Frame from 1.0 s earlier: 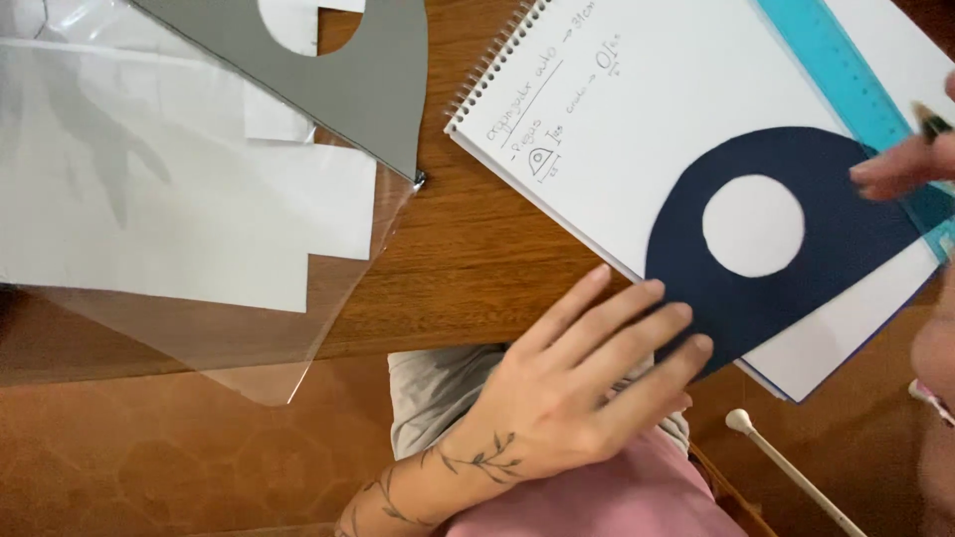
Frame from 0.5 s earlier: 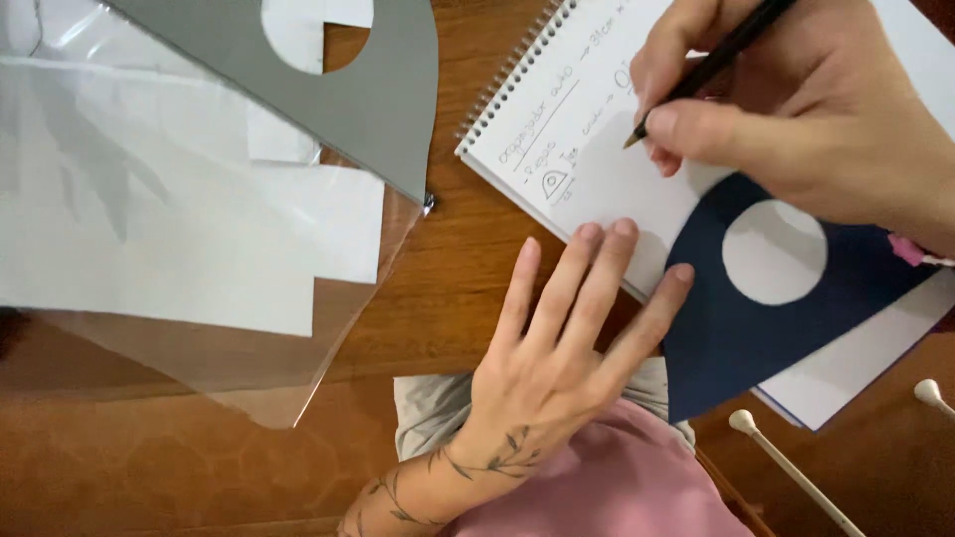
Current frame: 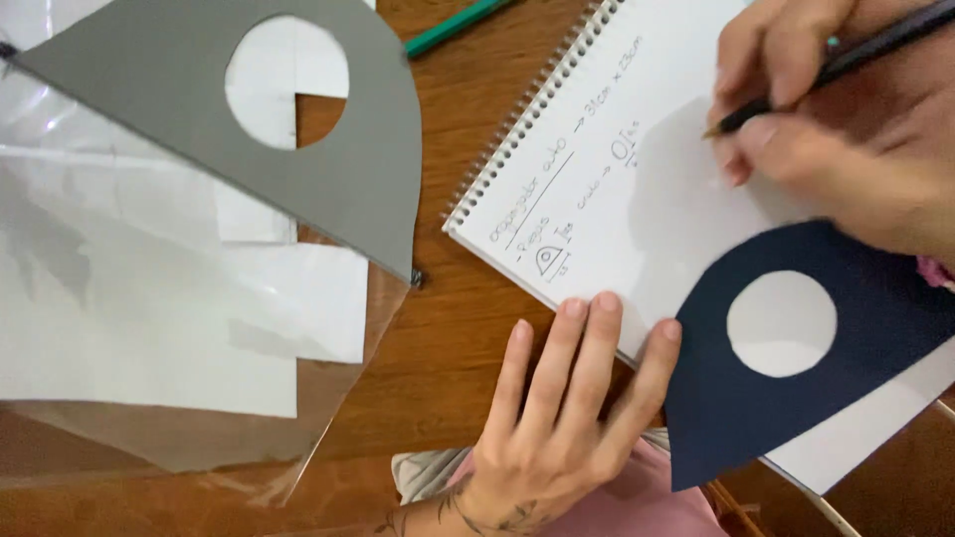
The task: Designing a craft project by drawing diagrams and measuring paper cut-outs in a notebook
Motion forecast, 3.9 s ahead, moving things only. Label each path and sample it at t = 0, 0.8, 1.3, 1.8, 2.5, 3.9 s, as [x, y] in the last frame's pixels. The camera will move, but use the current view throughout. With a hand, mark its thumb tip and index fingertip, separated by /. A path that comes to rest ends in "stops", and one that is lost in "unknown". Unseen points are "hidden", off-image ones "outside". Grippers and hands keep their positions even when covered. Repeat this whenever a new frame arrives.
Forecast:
black pen: [839, 66] [820, 93] [688, 209] [649, 224] [645, 230] [647, 237]
left hand: [656, 360]/[671, 324] [663, 358]/[671, 324] [634, 386]/[648, 341] [627, 380]/[634, 330] stops
right hand: [736, 113]/[793, 90] [726, 150]/[773, 139] [563, 273]/[576, 279] [570, 250]/[566, 256] [566, 252]/[562, 271] [557, 257]/[555, 278]

